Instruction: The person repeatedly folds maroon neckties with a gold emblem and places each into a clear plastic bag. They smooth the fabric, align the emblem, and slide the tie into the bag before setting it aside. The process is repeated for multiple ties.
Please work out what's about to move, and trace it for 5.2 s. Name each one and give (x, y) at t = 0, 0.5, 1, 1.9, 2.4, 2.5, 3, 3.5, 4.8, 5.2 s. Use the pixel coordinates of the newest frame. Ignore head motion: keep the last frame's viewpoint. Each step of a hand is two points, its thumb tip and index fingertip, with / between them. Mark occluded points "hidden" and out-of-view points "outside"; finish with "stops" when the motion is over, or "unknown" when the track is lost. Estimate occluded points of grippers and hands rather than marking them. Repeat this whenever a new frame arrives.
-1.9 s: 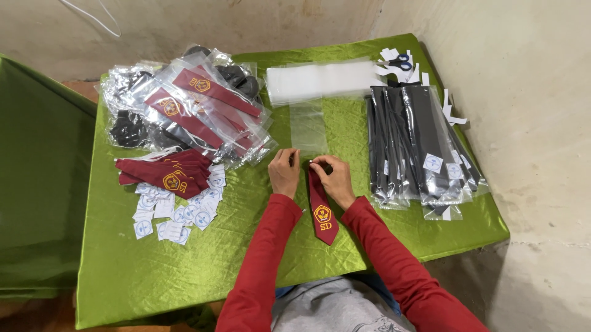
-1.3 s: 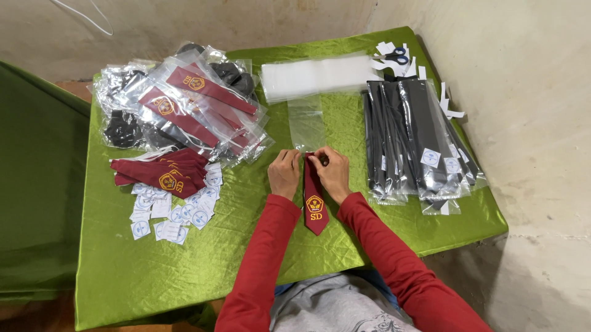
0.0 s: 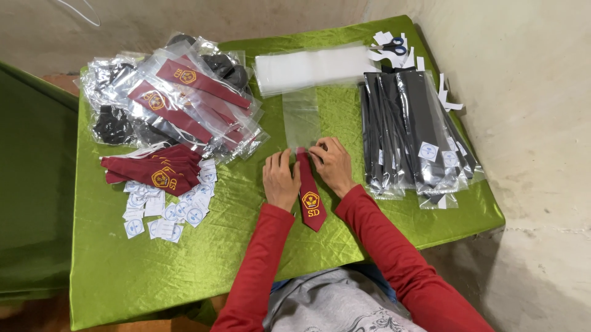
clear plastic bag: (302, 122) (300, 129) (293, 138) (302, 144) (300, 150) (299, 153) (299, 160) (300, 163) (312, 167) (313, 169)
left hand: (296, 163)/(290, 151) (317, 223)/(306, 202) (321, 228)/(309, 208) (322, 230)/(315, 221) (321, 229)/(313, 223) (320, 229)/(311, 224) (319, 225)/(301, 212) (309, 225)/(306, 213) (314, 224)/(317, 214) (313, 225)/(319, 215)
right hand: (311, 154)/(312, 153) (314, 163)/(309, 164) (319, 175)/(319, 169) (322, 193)/(324, 185) (327, 205)/(327, 200) (328, 208)/(328, 202) (326, 221)/(326, 210) (317, 230)/(320, 208) (321, 217)/(322, 205) (324, 215)/(322, 208)

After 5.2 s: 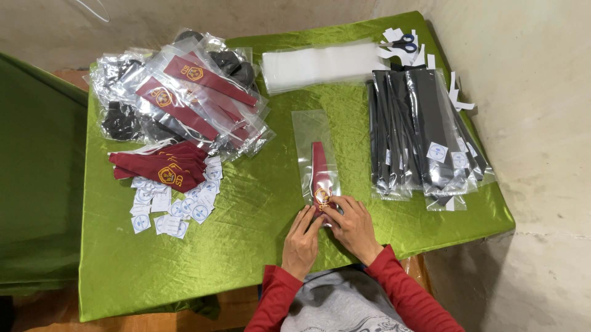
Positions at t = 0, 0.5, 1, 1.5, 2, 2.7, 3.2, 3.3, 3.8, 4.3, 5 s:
maroon necktie with gold emblem: (320, 183) (320, 180) (321, 182) (316, 182) (317, 174) (319, 171) (316, 171) (312, 173) (312, 181) (311, 185) (428, 118)
clear plastic bag: (316, 168) (314, 169) (317, 169) (313, 168) (315, 167) (316, 169) (311, 169) (308, 171) (311, 184) (312, 192) (430, 127)
left hand: (315, 225)/(321, 215) (313, 227)/(323, 218) (312, 228)/(321, 218) (310, 229)/(314, 217) (311, 226)/(317, 219) (314, 228)/(320, 222) (317, 231)/(323, 223) (322, 234)/(320, 218) (314, 216)/(295, 193) (328, 228)/(305, 197) (329, 240)/(331, 222)
right hand: (327, 214)/(324, 208) (329, 211)/(328, 207) (325, 218)/(326, 201) (326, 228)/(323, 205) (323, 217)/(330, 215) (329, 215)/(327, 205) (334, 212)/(331, 205) (336, 217)/(330, 208) (355, 208)/(348, 184) (326, 193)/(324, 182) (442, 117)/(447, 105)

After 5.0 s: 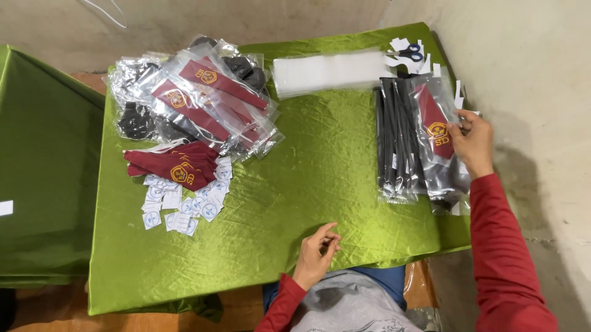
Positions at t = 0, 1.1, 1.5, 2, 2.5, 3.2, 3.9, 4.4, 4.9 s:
maroon necktie with gold emblem: (165, 167) (165, 167) (165, 167) (165, 167) (165, 167) (166, 167) (136, 157) (148, 141) (315, 172)
left hand: (336, 241)/(338, 223) (334, 241)/(338, 227) (334, 241)/(338, 228) (334, 241)/(338, 229) (267, 227)/(269, 219) (144, 160)/(126, 166) (111, 144)/(107, 133) (154, 147)/(122, 117) (274, 172)/(279, 160)
right hand: (449, 123)/(453, 111) (425, 135)/(441, 120) (438, 136)/(438, 125) (414, 142)/(433, 123) (441, 147)/(456, 134) (340, 225)/(347, 232) (342, 222)/(348, 229) (337, 218)/(341, 223) (343, 176)/(338, 178)

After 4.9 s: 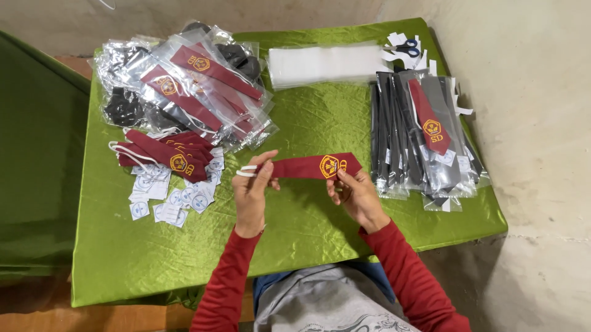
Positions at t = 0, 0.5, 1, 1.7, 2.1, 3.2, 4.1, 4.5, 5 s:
maroon necktie with gold emblem: (312, 167) (308, 156) (302, 158) (308, 173) (311, 174) (312, 173) (313, 173) (326, 175) (322, 180)
left hand: (271, 165)/(276, 153) (237, 164)/(207, 146) (287, 183)/(265, 164) (277, 170)/(272, 156) (281, 147)/(265, 132) (305, 189)/(299, 164) (274, 185)/(273, 181) (229, 187)/(234, 188) (237, 182)/(237, 173)
right hand: (340, 171)/(334, 173) (345, 171)/(350, 156) (329, 173)/(333, 155) (340, 169)/(342, 159) (336, 173)/(336, 167) (312, 184)/(308, 166) (346, 171)/(344, 165) (367, 174)/(363, 175) (363, 178)/(357, 176)

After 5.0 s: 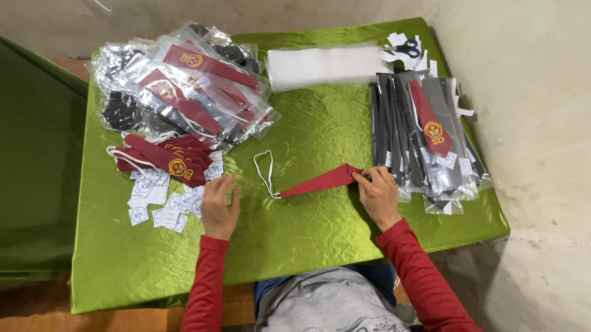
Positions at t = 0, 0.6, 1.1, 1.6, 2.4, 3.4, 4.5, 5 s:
maroon necktie with gold emblem: (321, 182) (320, 183) (319, 185) (320, 183) (318, 183) (329, 193) (317, 180) (316, 182)
left hand: (235, 185)/(235, 176) (300, 205)/(294, 183) (255, 202)/(246, 184) (288, 213)/(272, 190) (296, 193)/(285, 193) (261, 117)/(259, 104) (308, 179)/(314, 160) (317, 224)/(317, 203)
right hand: (363, 179)/(356, 178) (325, 195)/(321, 177) (323, 196)/(322, 176) (332, 196)/(331, 175) (340, 178)/(345, 174) (346, 215)/(343, 209) (325, 218)/(319, 205) (329, 229)/(323, 218)

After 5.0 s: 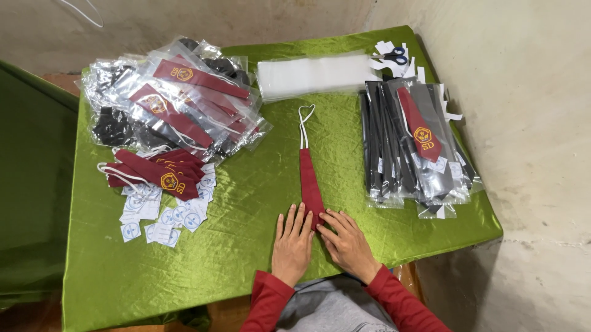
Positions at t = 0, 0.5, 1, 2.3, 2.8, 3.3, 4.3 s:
maroon necktie with gold emblem: (310, 190) (311, 191) (311, 191) (310, 191) (313, 208) (315, 210) (313, 184)
left hand: (312, 233)/(311, 211) (283, 222)/(273, 201) (283, 222)/(273, 201) (297, 227)/(309, 207) (311, 201)/(309, 182) (305, 215)/(316, 194) (310, 175)/(306, 163)
right hand: (324, 237)/(318, 226) (344, 219)/(340, 204) (344, 219)/(341, 204) (316, 224)/(312, 219) (323, 249)/(328, 242) (336, 217)/(330, 210) (306, 227)/(304, 206)

